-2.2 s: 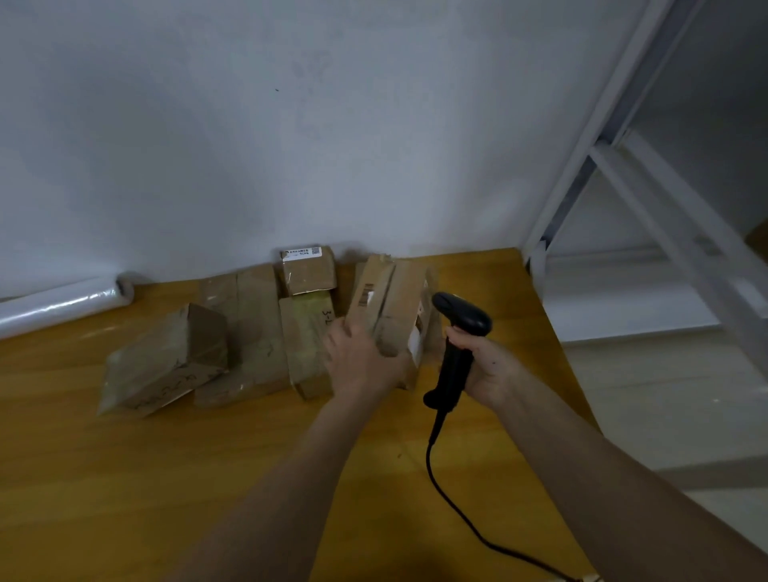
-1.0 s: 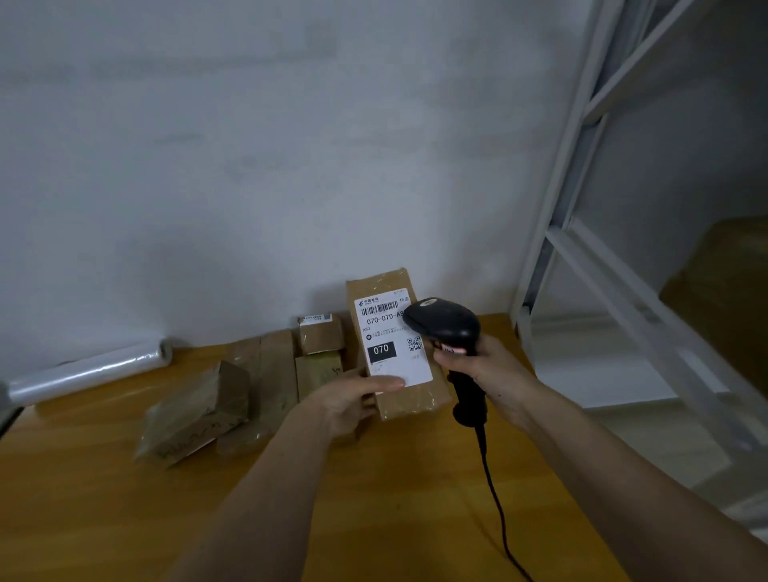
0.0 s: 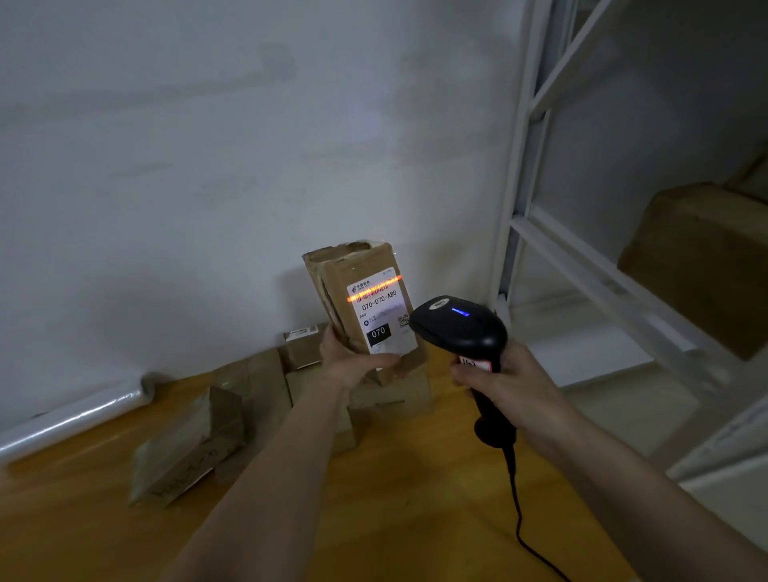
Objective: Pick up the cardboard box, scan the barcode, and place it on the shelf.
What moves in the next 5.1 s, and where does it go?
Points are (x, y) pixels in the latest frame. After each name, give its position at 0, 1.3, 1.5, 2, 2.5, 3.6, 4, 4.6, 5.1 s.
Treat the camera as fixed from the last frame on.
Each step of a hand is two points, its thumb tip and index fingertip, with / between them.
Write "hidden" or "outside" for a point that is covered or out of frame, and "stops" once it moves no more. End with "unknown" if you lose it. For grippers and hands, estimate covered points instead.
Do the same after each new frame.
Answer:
black handheld barcode scanner: (475, 354) hidden hidden hidden hidden outside outside outside outside
cardboard box with white 070 label: (366, 310) outside outside hidden hidden outside outside hidden hidden
left hand: (400, 357)/(352, 324) outside outside unknown

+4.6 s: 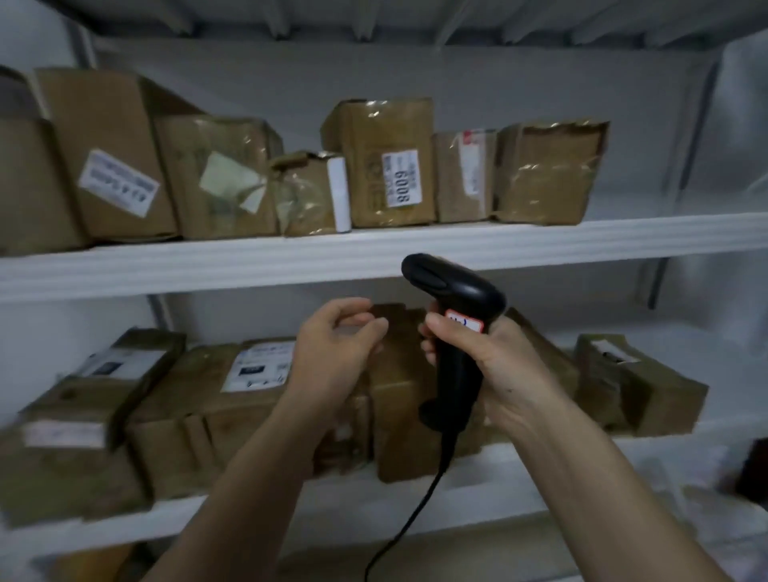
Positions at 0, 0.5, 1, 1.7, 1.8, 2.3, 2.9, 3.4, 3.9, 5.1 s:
black handheld barcode scanner: (458, 330) (87, 530) outside outside outside outside (22, 473) (18, 474) outside outside
flat cardboard box with red writing: (0, 492) (0, 492) (0, 492) (0, 492) (0, 492) (0, 492) (6, 482) (11, 488) outside outside
left hand: (383, 320)/(374, 305) (35, 504)/(46, 490) outside outside outside outside outside outside outside outside
right hand: (425, 323)/(424, 312) (49, 540)/(48, 516) outside outside outside outside (14, 466)/(13, 472) (4, 469)/(14, 470) outside outside

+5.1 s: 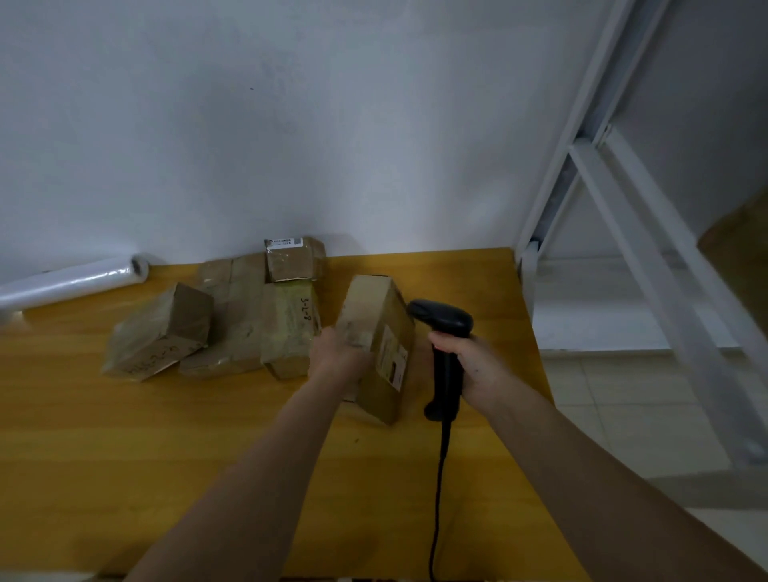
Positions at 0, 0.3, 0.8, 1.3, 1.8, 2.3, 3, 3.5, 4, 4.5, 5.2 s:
black handheld barcode scanner: (446, 350) (464, 359) (446, 369) (470, 380) (501, 430) outside hidden hidden hidden hidden hidden
flat cardboard box with red writing: (376, 348) (382, 363) (377, 336) (385, 340) (390, 377) outside outside hidden hidden hidden hidden
left hand: (373, 357)/(350, 343) (368, 374)/(346, 361) (355, 344)/(345, 305) (363, 336)/(350, 290) (370, 382)/(377, 342) outside/(403, 531) unknown
right hand: (425, 337)/(422, 340) (438, 348)/(437, 353) (426, 394)/(424, 365) (459, 415)/(454, 376) (475, 469)/(473, 422) outside unknown

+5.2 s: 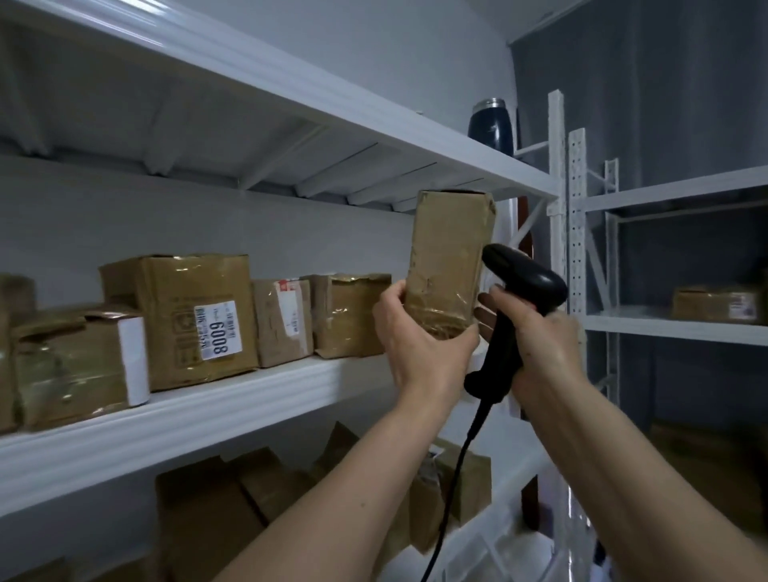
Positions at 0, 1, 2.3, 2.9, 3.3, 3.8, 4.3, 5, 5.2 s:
black handheld barcode scanner: (514, 312) (451, 302) outside hidden hidden hidden hidden hidden hidden
flat cardboard box with red writing: (448, 264) (403, 269) hidden hidden hidden hidden hidden hidden hidden
left hand: (478, 326)/(419, 279) (422, 314)/(386, 274) outside unknown
right hand: (485, 292)/(488, 291) (429, 289)/(428, 292) outside unknown

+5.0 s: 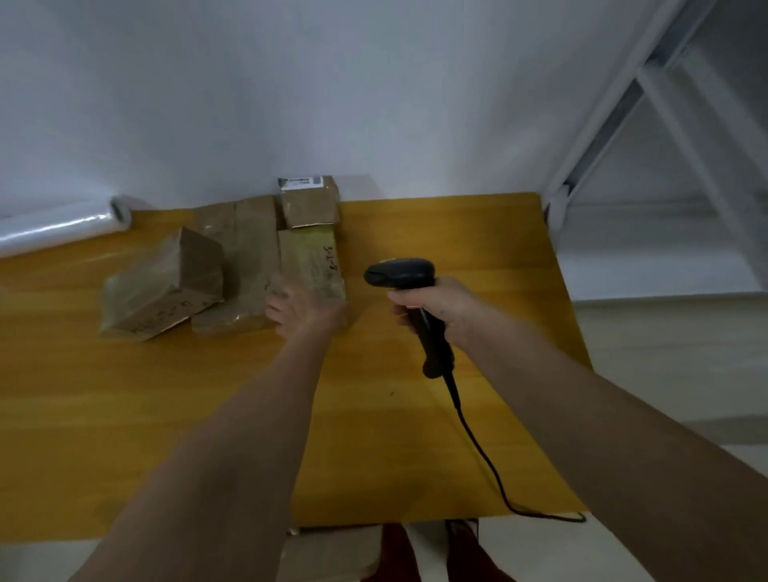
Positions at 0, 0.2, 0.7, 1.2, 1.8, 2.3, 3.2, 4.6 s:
black handheld barcode scanner: (418, 306) (421, 310) (430, 326) (434, 327) (465, 341) (497, 352) outside hidden
yellow-taped box with 220 label: (312, 274) (312, 272) (376, 329) (380, 340) (360, 300) (367, 292) (593, 476) hidden
left hand: (346, 305)/(280, 286) (352, 300)/(279, 280) (388, 369)/(335, 332) (377, 357)/(361, 351) (369, 347)/(357, 314) (380, 345)/(362, 304) (590, 577)/(561, 459) unknown
right hand: (387, 299)/(393, 298) (389, 301)/(395, 300) (400, 310)/(409, 318) (403, 318)/(409, 326) (428, 340)/(433, 347) (451, 354)/(454, 353) outside unknown

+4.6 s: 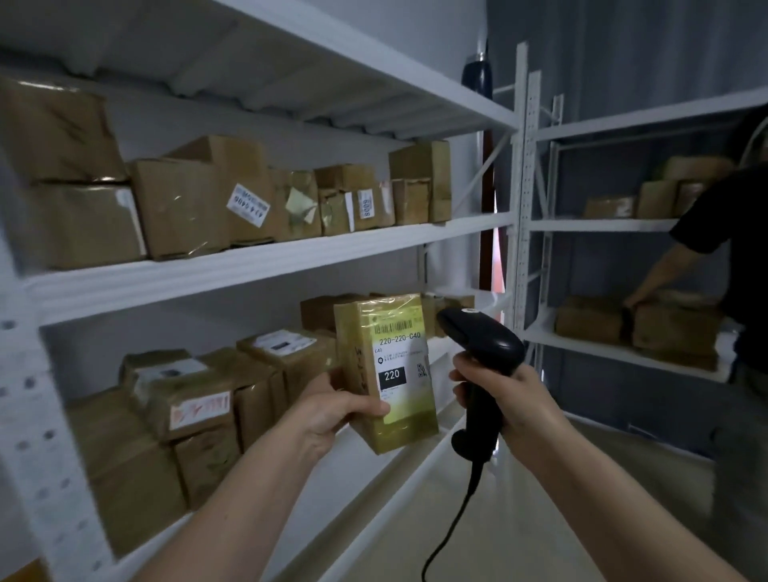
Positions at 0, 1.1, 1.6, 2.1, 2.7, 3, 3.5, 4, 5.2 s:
black handheld barcode scanner: (484, 372) (520, 228) (528, 196) (490, 199) (486, 214) (462, 244) (371, 328) (213, 525) outside
yellow-taped box with 220 label: (388, 372) (481, 224) (493, 195) (465, 201) (460, 203) (460, 203) hidden hidden hidden
left hand: (391, 418)/(372, 373) (483, 229)/(472, 234) (498, 196)/(490, 202) (467, 186)/(464, 201) (466, 216)/(458, 212) (422, 268)/(420, 260) (324, 377)/(324, 372) outside outside
right hand: (455, 367)/(457, 359) (502, 223)/(504, 218) (515, 189)/(513, 186) (480, 194)/(481, 191) (476, 210)/(475, 206) (455, 245)/(449, 244) (367, 338)/(354, 336) (185, 563)/(182, 555) outside

